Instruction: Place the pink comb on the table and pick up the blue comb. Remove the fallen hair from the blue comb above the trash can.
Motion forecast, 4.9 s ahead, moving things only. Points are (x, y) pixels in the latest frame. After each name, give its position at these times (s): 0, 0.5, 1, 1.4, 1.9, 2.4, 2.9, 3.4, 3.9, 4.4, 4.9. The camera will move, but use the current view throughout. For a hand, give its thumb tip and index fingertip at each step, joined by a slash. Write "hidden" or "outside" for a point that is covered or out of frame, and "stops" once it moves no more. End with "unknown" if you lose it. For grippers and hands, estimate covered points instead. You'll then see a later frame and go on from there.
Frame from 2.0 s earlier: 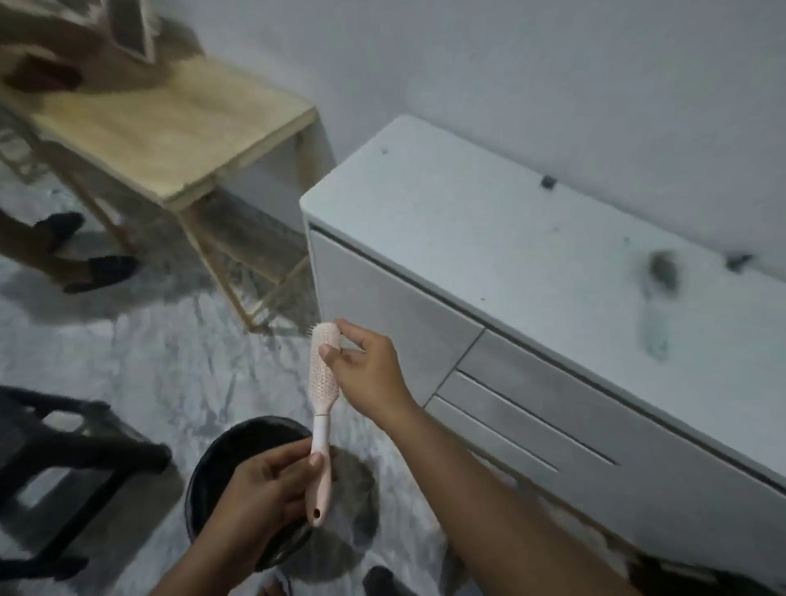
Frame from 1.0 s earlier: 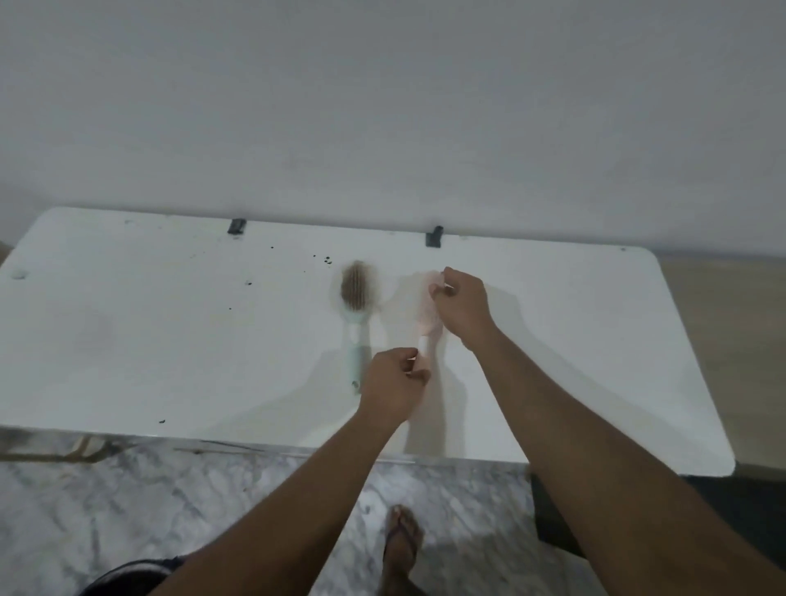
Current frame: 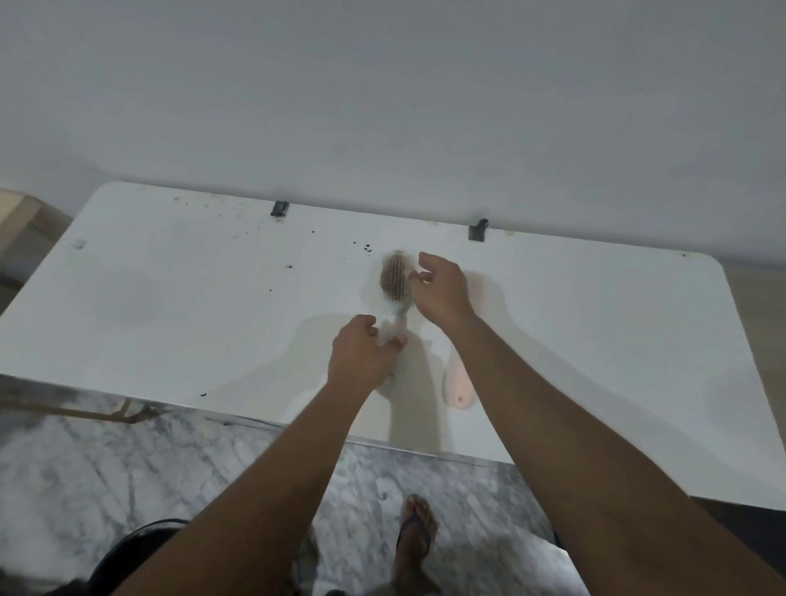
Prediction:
light blue hairbrush: (395, 313) (395, 311) (301, 318) (8, 500) outside outside outside outside outside outside outside
clump of brown hair: (394, 275) (392, 272) (293, 271) outside outside outside outside outside outside outside outside
left hand: (402, 335)/(375, 324) (405, 357)/(390, 350) (308, 358)/(297, 337) outside outside outside outside outside outside outside outside
right hand: (409, 272)/(412, 270) (394, 283)/(407, 282) (290, 291)/(300, 272) outside outside outside outside outside outside outside outside/(105, 590)

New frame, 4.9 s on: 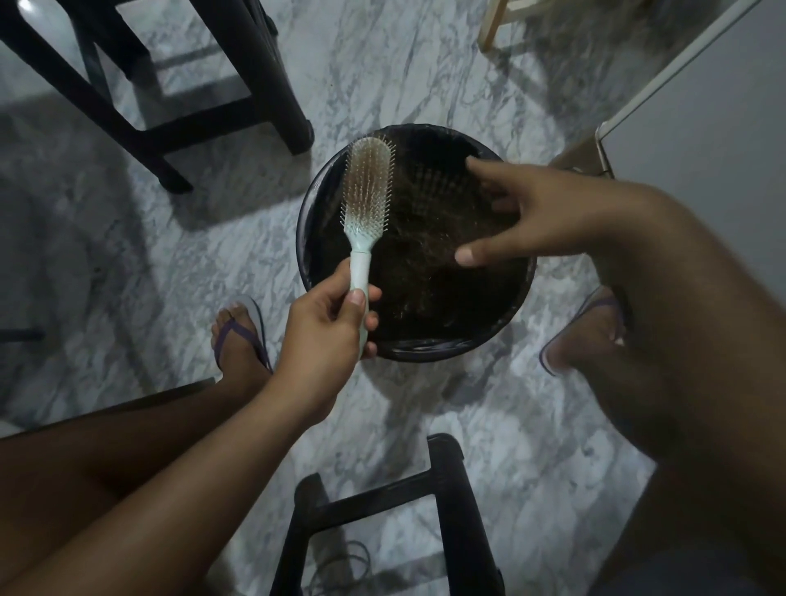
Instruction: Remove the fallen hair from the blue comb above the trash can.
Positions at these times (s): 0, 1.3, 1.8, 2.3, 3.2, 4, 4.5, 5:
light blue hairbrush: (361, 246) (355, 241) (372, 248) (359, 244) (346, 205) (333, 180) (377, 225) (390, 242)
clump of brown hair: (368, 182) (358, 176) (390, 179) (363, 184) hidden hidden hidden hidden
left hand: (359, 290)/(362, 250) (354, 282)/(360, 241) (369, 293)/(377, 251) (360, 286)/(364, 248) (351, 258)/(354, 216) (344, 243)/(350, 197) (375, 278)/(377, 233) (384, 296)/(388, 244)
right hand: (459, 261)/(464, 155) (439, 271)/(467, 208) (444, 126)/(440, 133) (482, 265)/(488, 218) (451, 282)/(461, 287) (463, 285)/(463, 288) (443, 186)/(438, 141) (408, 184)/(422, 189)

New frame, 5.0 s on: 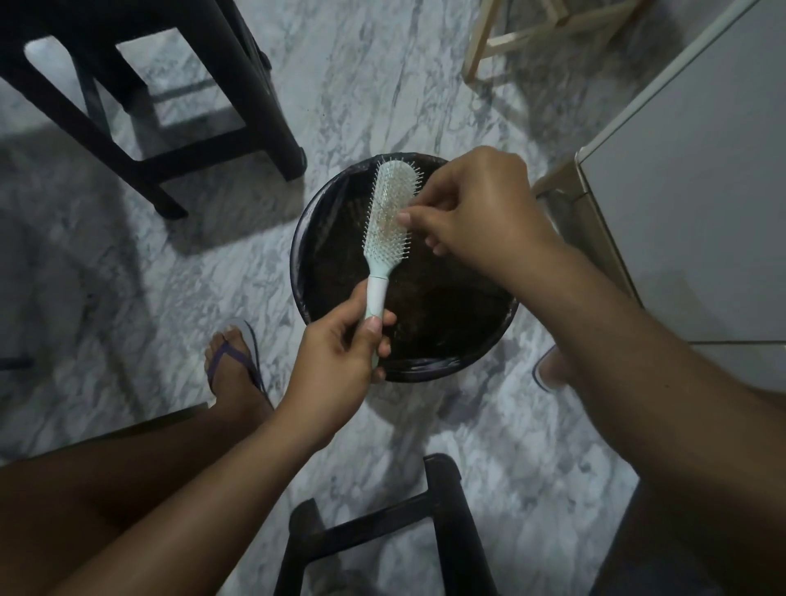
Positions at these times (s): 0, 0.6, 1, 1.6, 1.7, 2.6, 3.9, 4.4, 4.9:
left hand: (376, 319)/(379, 269) (369, 311)/(371, 268) (379, 315)/(385, 268) (371, 316)/(374, 270) (373, 315)/(375, 268) (368, 310)/(369, 267) (370, 311)/(371, 269) (378, 323)/(395, 284) (387, 323)/(393, 276)
right hand: (397, 212)/(410, 216) (470, 263)/(471, 258) (383, 225)/(396, 216) (475, 99)/(464, 128) (463, 239)/(460, 246) (415, 149)/(419, 149) (456, 228)/(430, 187) (395, 238)/(385, 228) (426, 186)/(432, 146)

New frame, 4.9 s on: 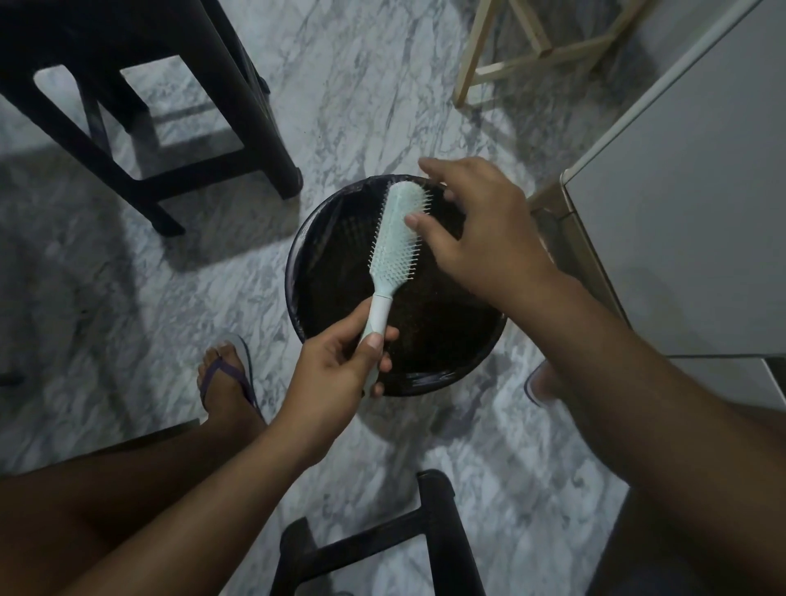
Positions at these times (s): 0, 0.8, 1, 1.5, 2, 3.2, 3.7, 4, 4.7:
light blue hairbrush: (386, 288) (377, 288) (374, 285) (380, 284) (372, 279) (382, 286) (382, 297) (380, 288) (388, 295)
right hand: (415, 208)/(421, 171) (463, 123)/(458, 134) (448, 188)/(431, 192) (401, 226)/(413, 248) (394, 255)/(415, 255) (390, 251)/(396, 231) (397, 218)/(395, 227) (438, 198)/(432, 177) (443, 179)/(439, 191)

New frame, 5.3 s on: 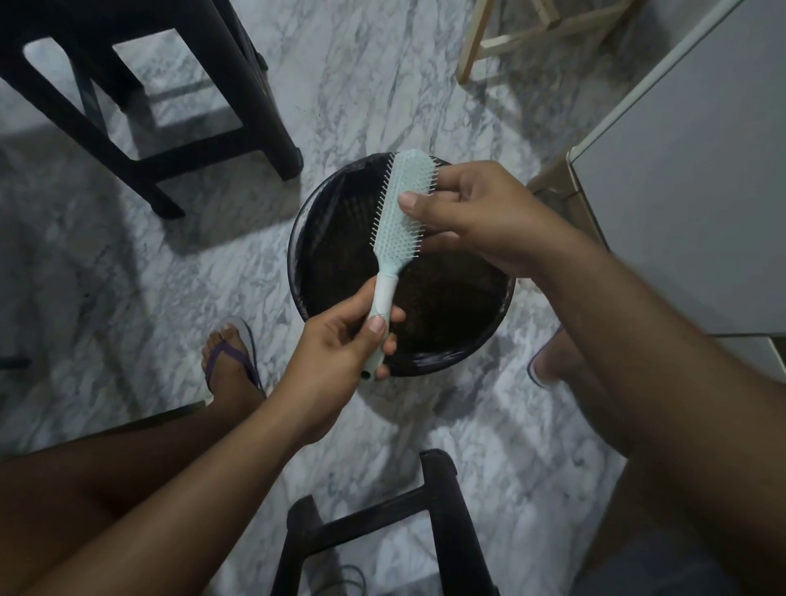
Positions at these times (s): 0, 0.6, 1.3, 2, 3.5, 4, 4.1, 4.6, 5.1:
light blue hairbrush: (389, 265) (371, 260) (386, 274) (383, 265) (384, 272) (400, 270) (407, 266) (395, 277) (411, 289)
left hand: (383, 321)/(390, 274) (371, 312)/(374, 267) (385, 325)/(388, 284) (385, 321)/(390, 274) (385, 326)/(386, 280) (393, 331)/(396, 282) (395, 326)/(399, 278) (393, 334)/(393, 286) (398, 344)/(403, 295)
right hand: (405, 204)/(394, 201) (431, 178)/(430, 189) (401, 185)/(400, 200) (375, 268)/(424, 263) (440, 136)/(424, 138) (434, 159)/(426, 163) (448, 146)/(444, 161) (355, 233)/(394, 161) (427, 161)/(432, 171)

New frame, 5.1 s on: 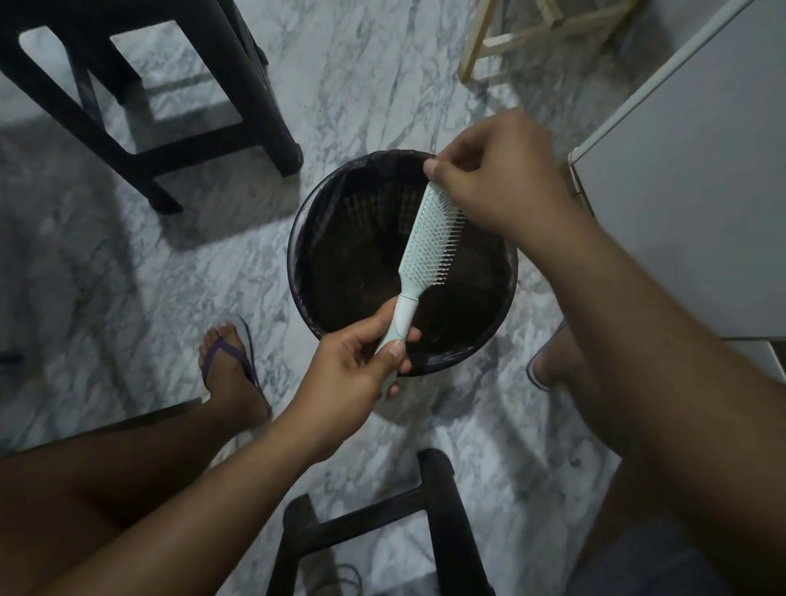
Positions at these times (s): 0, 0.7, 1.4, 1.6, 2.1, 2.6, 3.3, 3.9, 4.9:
light blue hairbrush: (413, 289) (419, 292) (381, 280) (378, 275) (390, 284) (396, 287) (376, 267) (390, 274) (392, 289)
left hand: (399, 345)/(405, 295) (399, 345)/(412, 300) (385, 332)/(390, 289) (382, 329)/(384, 286) (389, 335)/(394, 290) (393, 340)/(401, 297) (384, 325)/(385, 278) (387, 328)/(390, 279) (391, 339)/(395, 295)
right hand: (430, 159)/(435, 170) (414, 165)/(420, 181) (390, 226)/(387, 224) (406, 207)/(409, 214) (384, 240)/(399, 196) (459, 123)/(442, 117) (466, 115)/(457, 128) (433, 176)/(433, 212) (435, 162)/(426, 169)

